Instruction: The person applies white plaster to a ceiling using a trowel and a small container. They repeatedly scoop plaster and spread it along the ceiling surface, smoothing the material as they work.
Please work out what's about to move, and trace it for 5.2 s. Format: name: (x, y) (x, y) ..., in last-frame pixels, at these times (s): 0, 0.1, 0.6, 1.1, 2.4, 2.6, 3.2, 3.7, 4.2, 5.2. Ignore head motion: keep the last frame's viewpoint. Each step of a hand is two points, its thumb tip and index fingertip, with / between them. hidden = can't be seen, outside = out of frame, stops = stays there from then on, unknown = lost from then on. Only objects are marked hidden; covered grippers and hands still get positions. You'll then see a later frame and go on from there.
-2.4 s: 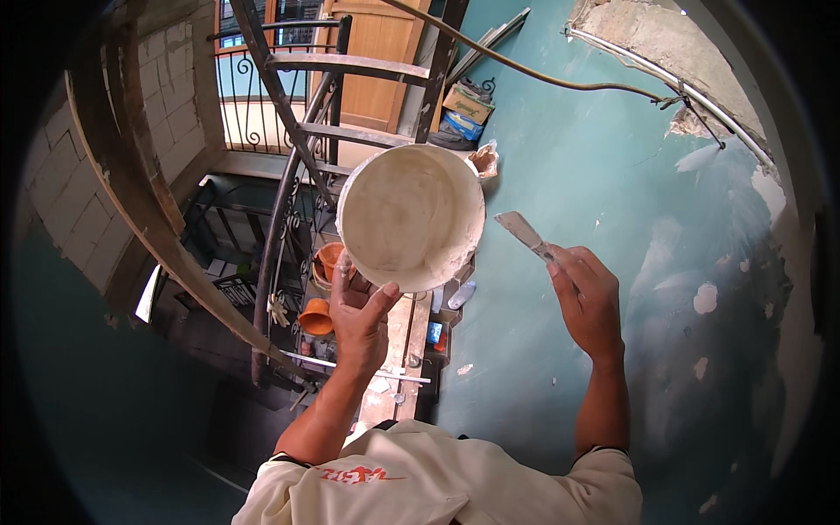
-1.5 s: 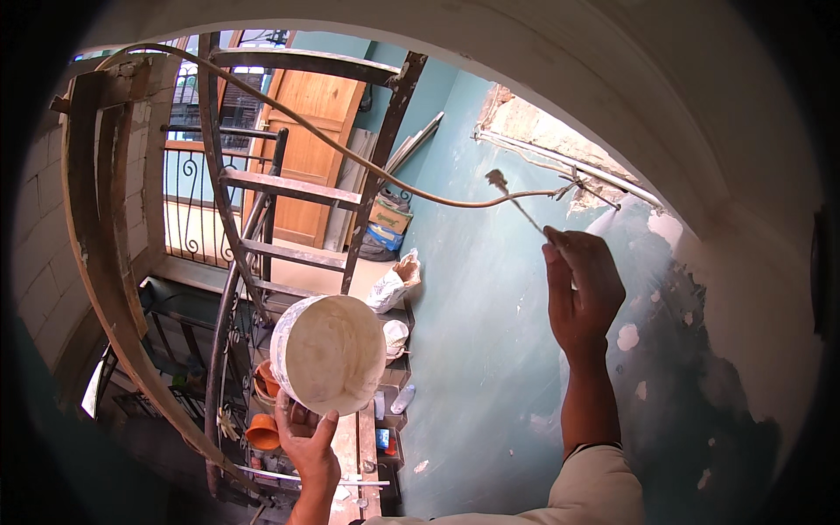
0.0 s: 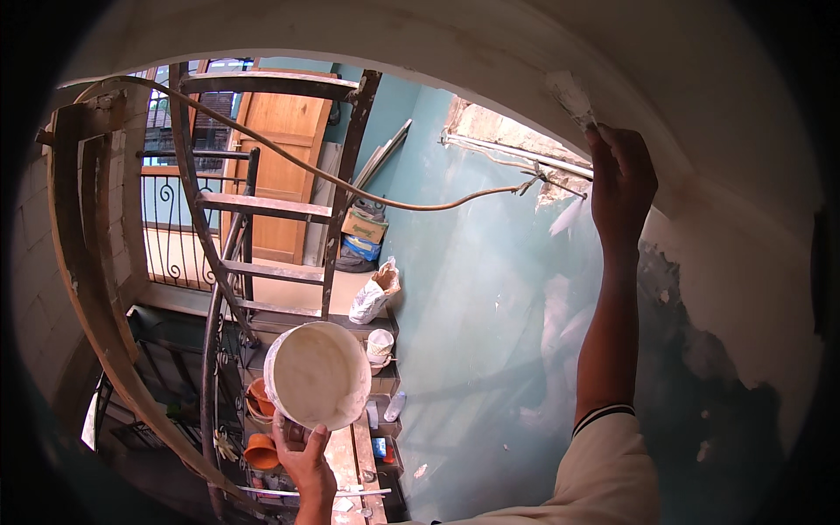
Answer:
white plastic plaster tub: (318, 375) (321, 376) (322, 377) (318, 376) (328, 376) (321, 378) (308, 381) (291, 372) (283, 377) (282, 386)
small metal putty knife: (575, 104) (554, 83) (531, 77) (613, 124) (479, 53) (536, 82) (486, 120) (339, 12) (404, 19) (417, 3)
left hand: (321, 430)/(285, 406) (326, 430)/(290, 406) (327, 429)/(292, 406) (321, 429)/(287, 407) (328, 428)/(293, 404) (323, 429)/(289, 407) (312, 432)/(278, 411) (299, 427)/(264, 408) (292, 430)/(259, 412) (294, 437)/(261, 419)
right hand: (593, 135)/(594, 129) (579, 112)/(581, 107) (560, 114)/(563, 103) (623, 152)/(624, 145) (497, 90)/(507, 93) (547, 119)/(553, 118) (492, 160)/(493, 159) (372, 40)/(378, 35) (428, 53)/(439, 55) (447, 27)/(451, 14)

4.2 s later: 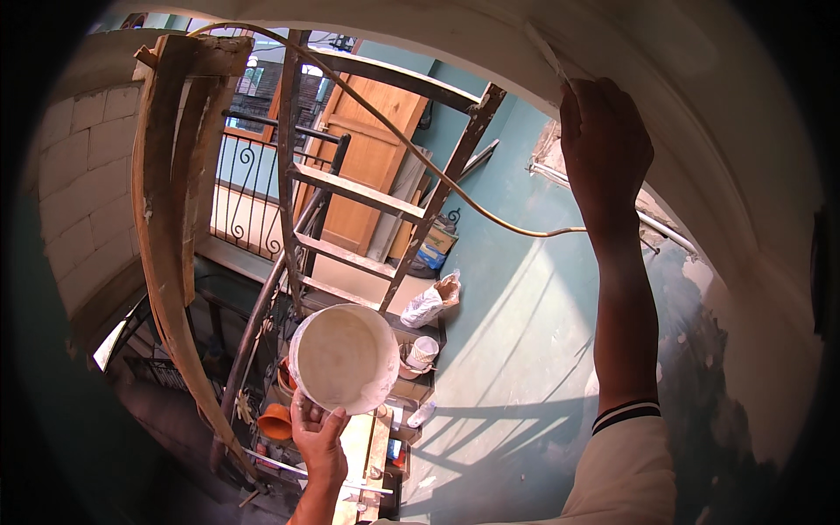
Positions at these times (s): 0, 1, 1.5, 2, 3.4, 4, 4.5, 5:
white plastic plaster tub: (344, 358) (340, 366) (345, 367) (352, 361) (353, 361) (355, 365) (363, 365) (364, 367)
small metal putty knife: (550, 55) (561, 42) (539, 37) (659, 132) (671, 141) (629, 104) (658, 132) (556, 68)
left hand: (340, 411)/(307, 386) (339, 418)/(307, 392) (344, 417)/(314, 392) (346, 411)/(317, 385) (345, 409)/(319, 384) (350, 412)/(322, 388) stops
right hand: (566, 92)/(576, 97) (585, 72)/(589, 61) (562, 66)/(568, 59) (670, 167)/(672, 157) (673, 167)/(677, 159) (643, 138)/(648, 131) (669, 169)/(673, 159) (563, 107)/(574, 110)

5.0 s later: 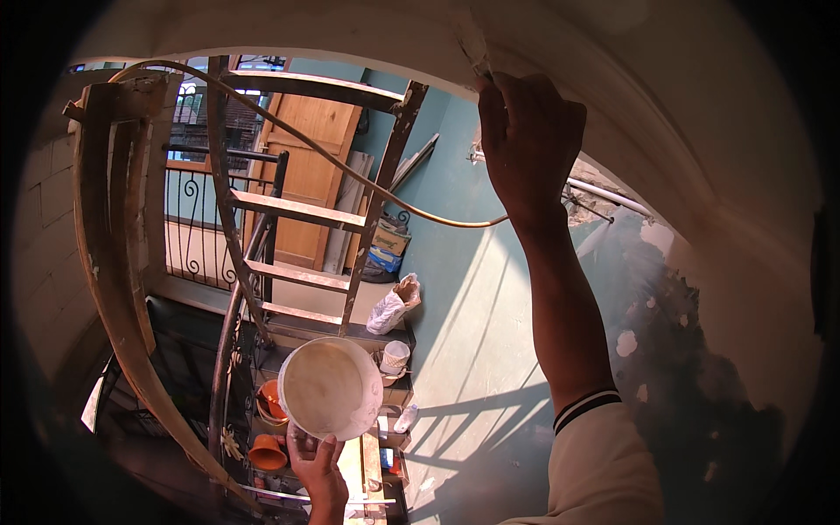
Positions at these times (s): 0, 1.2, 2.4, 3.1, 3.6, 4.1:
white plastic plaster tub: (329, 388) (288, 393) (293, 401) stops
small metal putty knife: (474, 50) (487, 47) (365, 3) (406, 29) (369, 11) hidden
left hand: (331, 438)/(298, 417) (298, 446)/(262, 427) stops
right hand: (486, 90)/(499, 92) (483, 79)/(494, 89) (386, 18)/(406, 23) (462, 52)/(433, 34) (436, 8)/outside outside

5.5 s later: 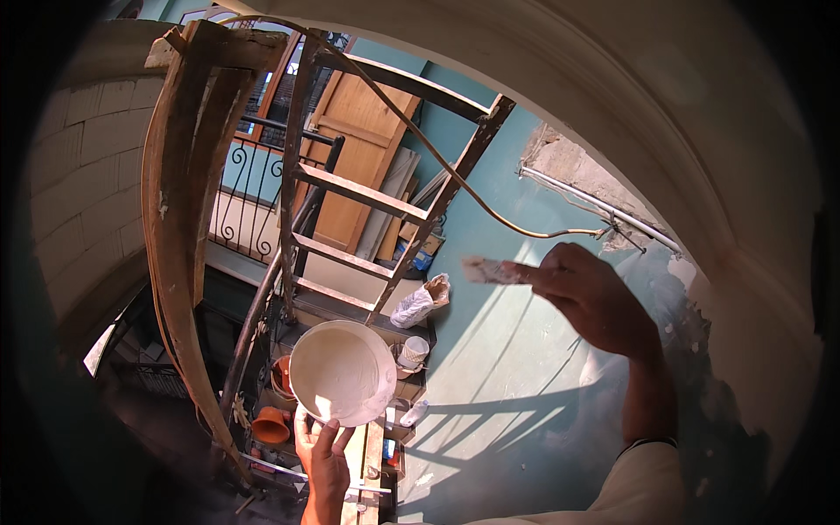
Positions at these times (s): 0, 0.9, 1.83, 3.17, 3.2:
white plastic plaster tub: (343, 373) (298, 378) (251, 411) (211, 453) (212, 453)
small metal putty knife: (499, 272) (410, 353) (379, 267) outside outside
left hand: (336, 423)/(311, 398) (319, 436)/(266, 415) (288, 468)/(230, 450) (248, 503)/(205, 489) (249, 502)/(205, 490)
right hand: (546, 291)/(515, 268) (429, 377)/(420, 370) (421, 284)/(416, 264) (395, 24)/(398, 27) (401, 23)/(404, 27)

